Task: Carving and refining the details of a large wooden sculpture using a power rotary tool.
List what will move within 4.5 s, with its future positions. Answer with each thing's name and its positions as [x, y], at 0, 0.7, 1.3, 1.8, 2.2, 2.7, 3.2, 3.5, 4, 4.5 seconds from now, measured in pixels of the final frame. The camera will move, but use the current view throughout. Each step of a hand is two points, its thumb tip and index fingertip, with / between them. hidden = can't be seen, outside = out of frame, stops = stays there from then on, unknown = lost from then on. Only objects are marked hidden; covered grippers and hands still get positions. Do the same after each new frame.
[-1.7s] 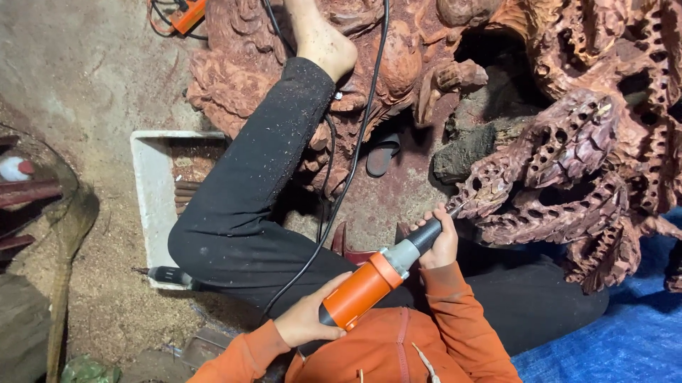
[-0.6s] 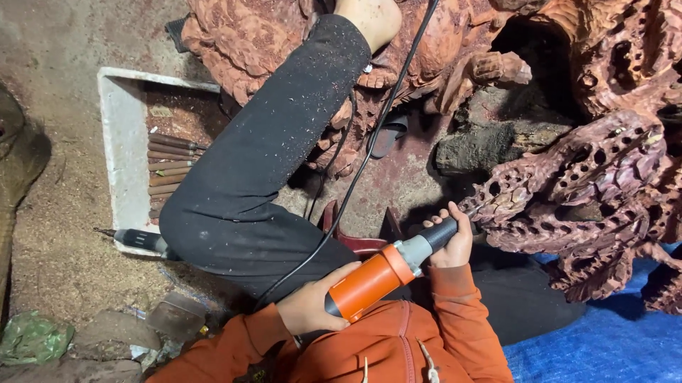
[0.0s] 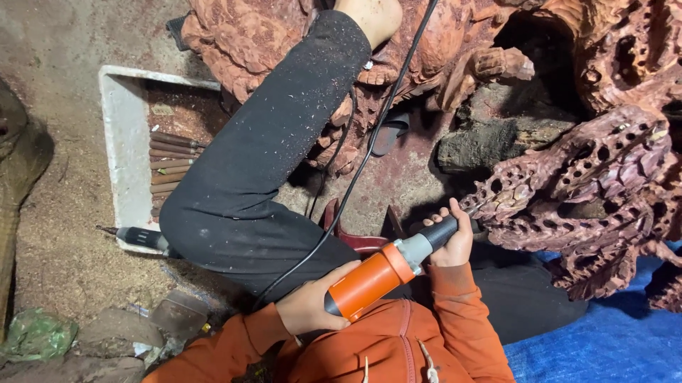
orange power rotary tool: [387, 269] [391, 267] [397, 242] [394, 250] [391, 253] [392, 256] [391, 253] [390, 256] stops
left hand: [344, 325]/[357, 262] [351, 323]/[364, 259] [352, 293]/[374, 231] [349, 305]/[366, 240] [350, 307]/[366, 244] [355, 316]/[369, 251] [354, 309]/[367, 246] [355, 312]/[366, 250] stops
right hand: [456, 209]/[455, 201] [456, 207]/[454, 206] [467, 197]/[465, 207] [463, 200]/[460, 202] [459, 199]/[456, 201] [454, 198]/[452, 200] stops

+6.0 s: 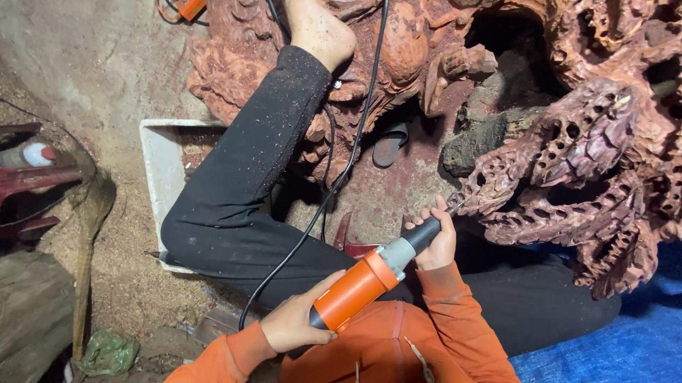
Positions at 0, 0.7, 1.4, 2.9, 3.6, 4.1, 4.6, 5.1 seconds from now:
right hand: [435, 213]/[440, 198] [428, 213]/[432, 201] [421, 210]/[427, 193] [418, 212]/[418, 199] [421, 215]/[421, 201] stops

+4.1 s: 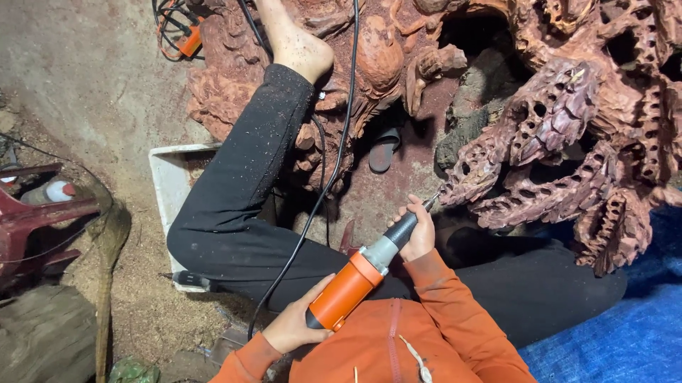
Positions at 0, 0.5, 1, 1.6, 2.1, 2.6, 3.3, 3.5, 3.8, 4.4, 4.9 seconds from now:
orange power rotary tool: [362, 271] [363, 272] [364, 272] [367, 268] [370, 269] [375, 266] [373, 267] [376, 265] [378, 263] [373, 267] [375, 260]
left hand: [327, 336]/[333, 277] [329, 337]/[334, 277] [328, 337]/[333, 276] [323, 328]/[336, 268] [324, 325]/[335, 268] [329, 316]/[339, 261] [327, 318]/[339, 263] [328, 317]/[340, 261] [329, 317]/[340, 260] [324, 318]/[335, 261] [324, 313]/[336, 255]
right hand: [412, 207]/[412, 195] [411, 207]/[412, 197] [413, 208]/[413, 197] [425, 206]/[426, 198] [429, 208]/[437, 197] [433, 205]/[444, 190] [433, 207]/[442, 190] [434, 203]/[444, 190] [437, 200]/[442, 189] [435, 205]/[441, 192] [437, 197]/[435, 192]

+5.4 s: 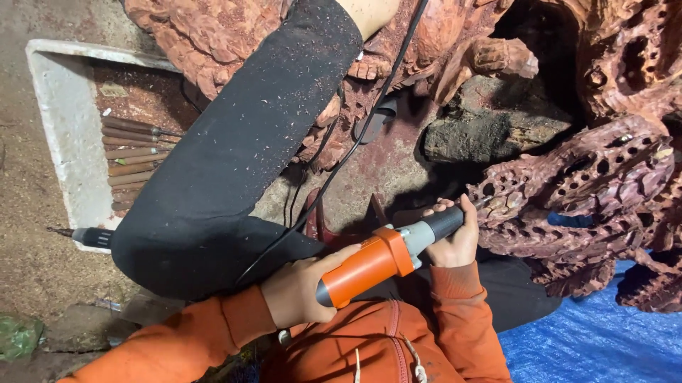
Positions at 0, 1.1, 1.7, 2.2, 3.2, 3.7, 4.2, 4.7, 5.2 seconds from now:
left hand: [328, 307]/[356, 246] [325, 296]/[345, 240] [332, 302]/[356, 243] [335, 306]/[359, 238] [351, 318]/[363, 252] [343, 313]/[360, 246] [347, 321]/[356, 252] [346, 324]/[351, 252] [347, 326]/[354, 254]
right hand: [464, 198]/[453, 202] [461, 200]/[454, 190] [459, 200]/[451, 190] [456, 197]/[451, 188] [448, 191]/[444, 186] [450, 191]/[445, 184] [448, 190]/[442, 186] stops

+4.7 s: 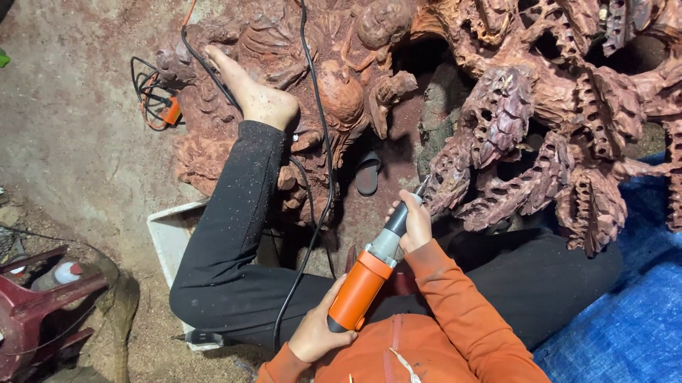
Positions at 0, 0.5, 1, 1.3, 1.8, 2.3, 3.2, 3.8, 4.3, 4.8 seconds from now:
left hand: [353, 338]/[343, 277] [351, 339]/[344, 277] [352, 343]/[344, 279] [353, 342]/[344, 279] [350, 343]/[343, 282] [349, 341]/[342, 280] [341, 331]/[340, 272] [341, 331]/[341, 269] [342, 330]/[340, 269] [345, 336]/[341, 275]

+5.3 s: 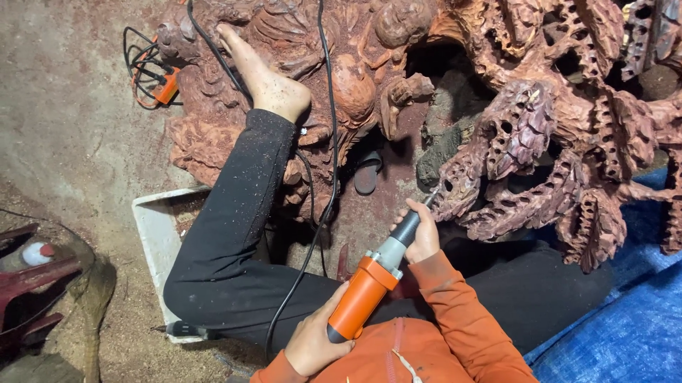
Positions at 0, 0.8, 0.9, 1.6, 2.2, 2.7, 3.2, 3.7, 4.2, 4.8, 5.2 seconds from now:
orange power rotary tool: [373, 277] [375, 278] [375, 278] [376, 275] [373, 280] [372, 281] [372, 281] [373, 280] [372, 282] [372, 281] [381, 259]
left hand: [350, 345]/[346, 282] [351, 346]/[348, 283] [352, 347]/[348, 283] [353, 346]/[348, 281] [352, 350]/[345, 286] [352, 351]/[345, 286] [353, 350]/[346, 287] [348, 351]/[346, 286] [343, 349]/[344, 286] [343, 356]/[345, 282] [359, 340]/[367, 254]

